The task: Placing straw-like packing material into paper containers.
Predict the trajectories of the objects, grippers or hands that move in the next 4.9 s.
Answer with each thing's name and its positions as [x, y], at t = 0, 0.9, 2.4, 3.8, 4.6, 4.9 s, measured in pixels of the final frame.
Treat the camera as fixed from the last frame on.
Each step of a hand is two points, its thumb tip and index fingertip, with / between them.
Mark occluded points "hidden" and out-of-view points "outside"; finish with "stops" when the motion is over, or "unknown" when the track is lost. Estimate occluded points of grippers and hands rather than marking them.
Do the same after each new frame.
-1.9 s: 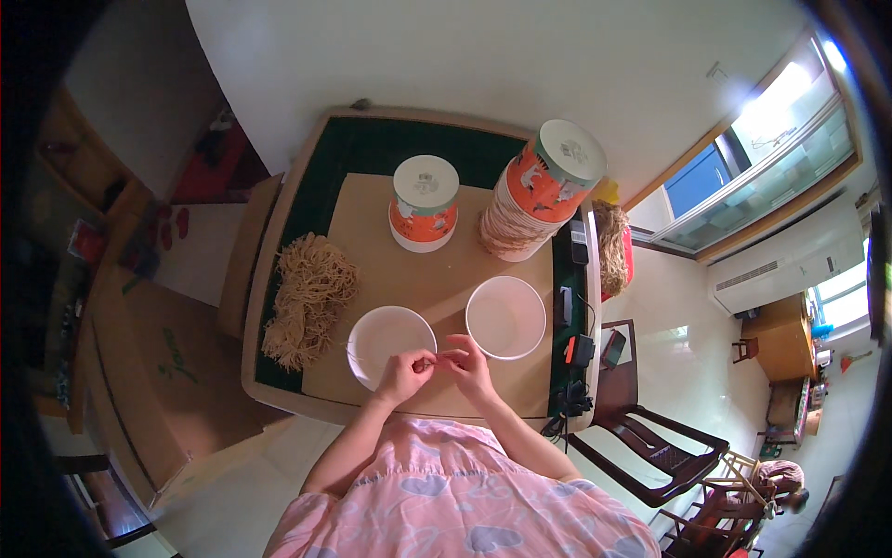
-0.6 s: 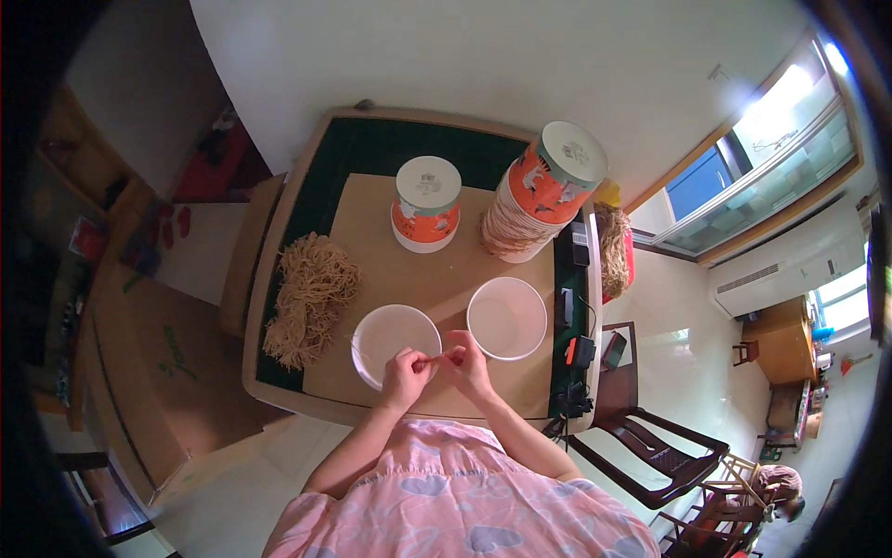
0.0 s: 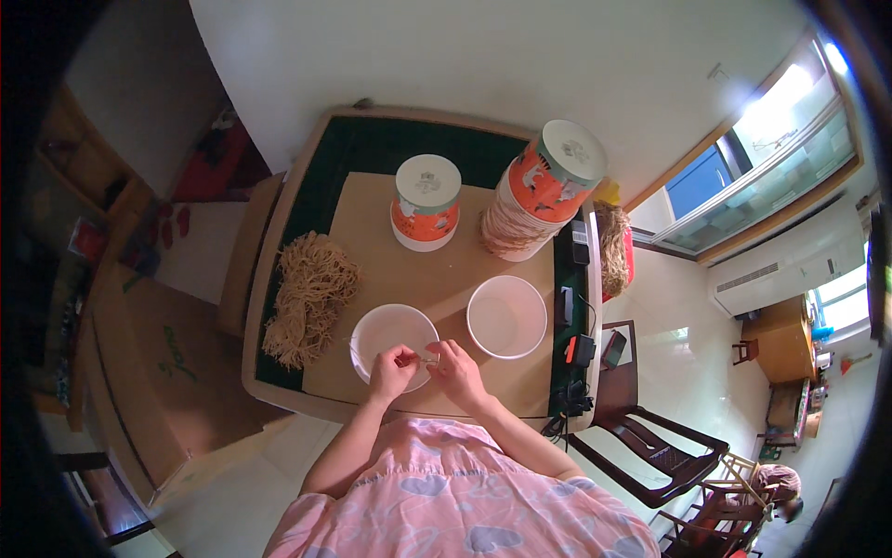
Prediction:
orange paper tub with white inside: [393, 346] [397, 340] [393, 339] [405, 366] [412, 330] [563, 215]
left hand: [417, 358]/[415, 359] [424, 362]/[425, 355] [411, 351]/[409, 354] [412, 356]/[409, 359] [443, 325]/[433, 320] [468, 229]/[457, 228]
right hand: [434, 363]/[434, 347] [434, 364]/[435, 361] [434, 363]/[436, 359] [440, 359]/[442, 355] [478, 318]/[470, 318] [636, 245]/[637, 233]

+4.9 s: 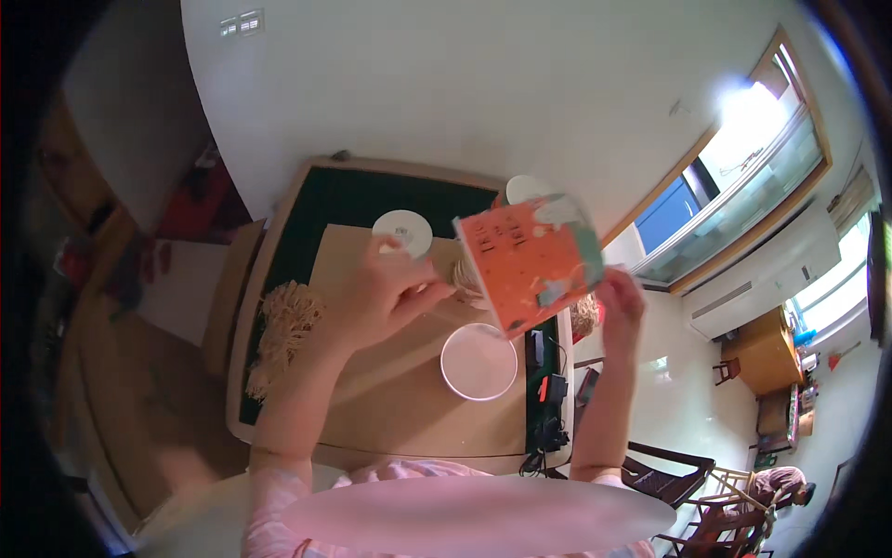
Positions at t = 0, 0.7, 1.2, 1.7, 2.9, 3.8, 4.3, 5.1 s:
orange paper tub with white inside: [530, 264] [549, 181] [551, 180] [552, 180] [526, 216] stops
orange paper tub with white inside: [478, 361] [478, 361] [478, 361] [478, 361] [478, 361] [434, 372] stops
left hand: [437, 283]/[428, 282] [481, 211]/[485, 190] [498, 218]/[495, 203] [509, 217]/[511, 192] [424, 334]/[424, 326] [307, 362]/[305, 366] [314, 343]/[312, 348] [325, 380]/[324, 382]
right hand: [594, 288]/[595, 276] [592, 188]/[590, 173] [593, 181]/[590, 163] [598, 172]/[594, 157] [543, 228]/[539, 218] [474, 382]/[477, 362] [466, 377]/[480, 357] [473, 404]/[474, 392]

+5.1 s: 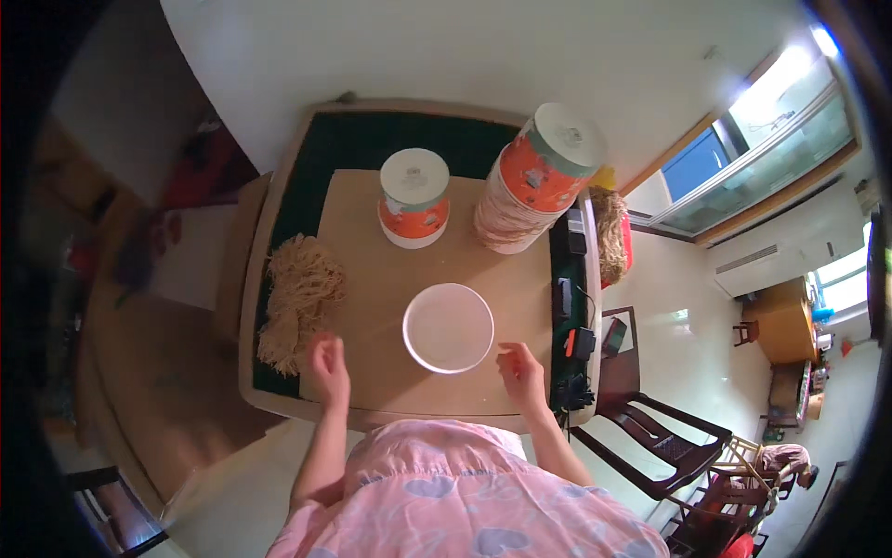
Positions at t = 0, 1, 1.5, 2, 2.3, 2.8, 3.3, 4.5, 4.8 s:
orange paper tub with white inside: [447, 328] [447, 328] [452, 335] [425, 337] [425, 338] [437, 351] [436, 348] [424, 330] [417, 332]
tan twine handle: [321, 339] [399, 346] [448, 349] [434, 355] [436, 350] [434, 347] [437, 348] stops
left hand: [335, 342]/[335, 344] [425, 402]/[427, 391] [431, 343]/[431, 341] [420, 352]/[421, 347] [422, 350]/[419, 346] [425, 356]/[431, 332] [428, 353]/[437, 338] [427, 353]/[429, 343] [429, 353]/[431, 343]
right hand: [494, 361]/[496, 348] [499, 363]/[490, 361] [480, 352]/[480, 350] [455, 348]/[454, 344] [457, 351]/[454, 343] [448, 358]/[444, 352] [457, 352]/[452, 350] [441, 355]/[444, 350] [441, 354]/[444, 349]

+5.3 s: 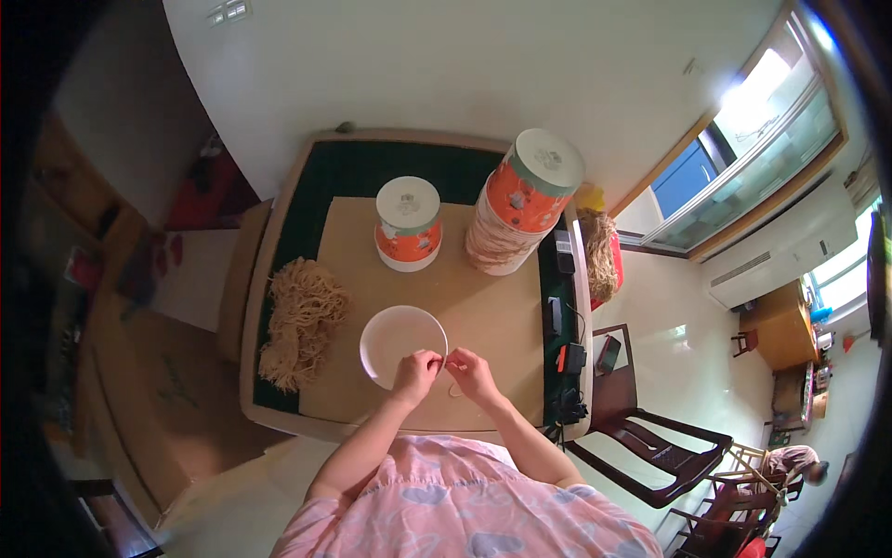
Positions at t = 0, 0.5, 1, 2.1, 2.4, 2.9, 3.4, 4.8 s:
tan twine handle: [450, 385] [439, 364] [437, 367] [441, 388] stops
right hand: [448, 365]/[449, 363] [449, 370]/[443, 347] [443, 365]/[435, 341] [446, 360]/[446, 355] [443, 363]/[442, 359] [444, 367]/[446, 362] [452, 355]/[453, 355] [443, 362]/[442, 358]

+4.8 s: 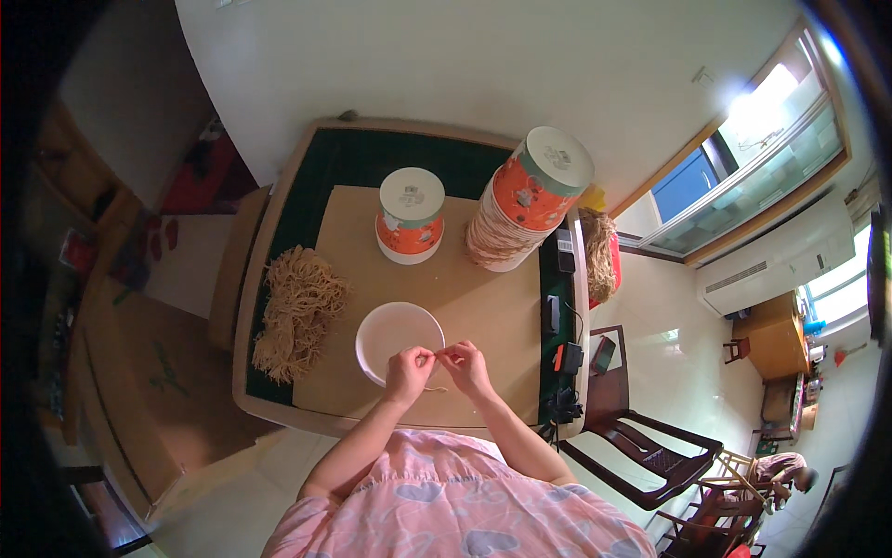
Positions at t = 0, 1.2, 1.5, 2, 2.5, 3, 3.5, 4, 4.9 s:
orange paper tub with white inside: [400, 345] [397, 346] [395, 345] [395, 345] [393, 343] [394, 344] [389, 342] [390, 341] [423, 318]
tan twine handle: [435, 386] [428, 385] [426, 385] [426, 386] [423, 386] [423, 387] [426, 386] [434, 366] [410, 329]
left hand: [432, 356]/[429, 356] [419, 356]/[419, 357] [418, 355]/[416, 356] [422, 357]/[424, 355] [416, 353]/[419, 351] [415, 348]/[412, 350] [423, 352]/[422, 352] [434, 368]/[431, 372] [390, 354]/[400, 338]
right hand: [440, 356]/[439, 353] [433, 361]/[435, 358] [431, 360]/[433, 356] [433, 361]/[433, 358] [430, 358]/[432, 355] [430, 359]/[432, 356] [432, 358]/[436, 353] [439, 358]/[442, 356] [455, 295]/[454, 287]

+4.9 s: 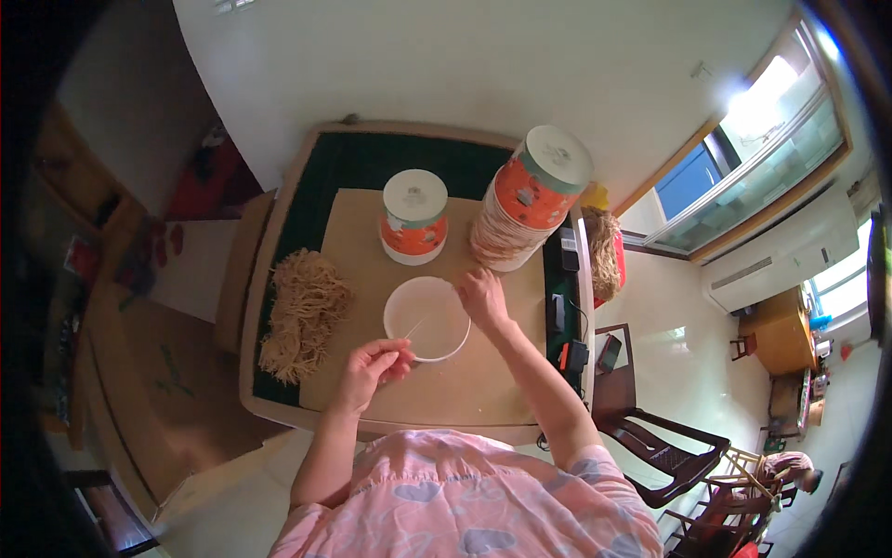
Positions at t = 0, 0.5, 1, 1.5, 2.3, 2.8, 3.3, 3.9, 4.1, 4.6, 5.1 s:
orange paper tub with white inside: [426, 318] [424, 315] [426, 317] [410, 312] [414, 322] stops
tan twine handle: [414, 329] [380, 340] [385, 339] [389, 338] [403, 361] [405, 359] [406, 358] [411, 362] stops
left hand: [394, 354]/[404, 338] [375, 349]/[383, 317] [394, 347]/[405, 325] [432, 344]/[431, 341] [425, 347]/[422, 341] [434, 347]/[427, 339] [431, 347]/[429, 340] [436, 349]/[437, 342] [436, 351]/[440, 342] [443, 350]/[443, 342] [444, 350]/[447, 343]
right hand: [458, 295]/[457, 287] [421, 396]/[413, 390] [484, 353]/[478, 341] [429, 413]/[417, 400] [438, 349]/[440, 346] [442, 348]/[440, 343] [444, 351]/[444, 344] [446, 352]/[445, 347] stops

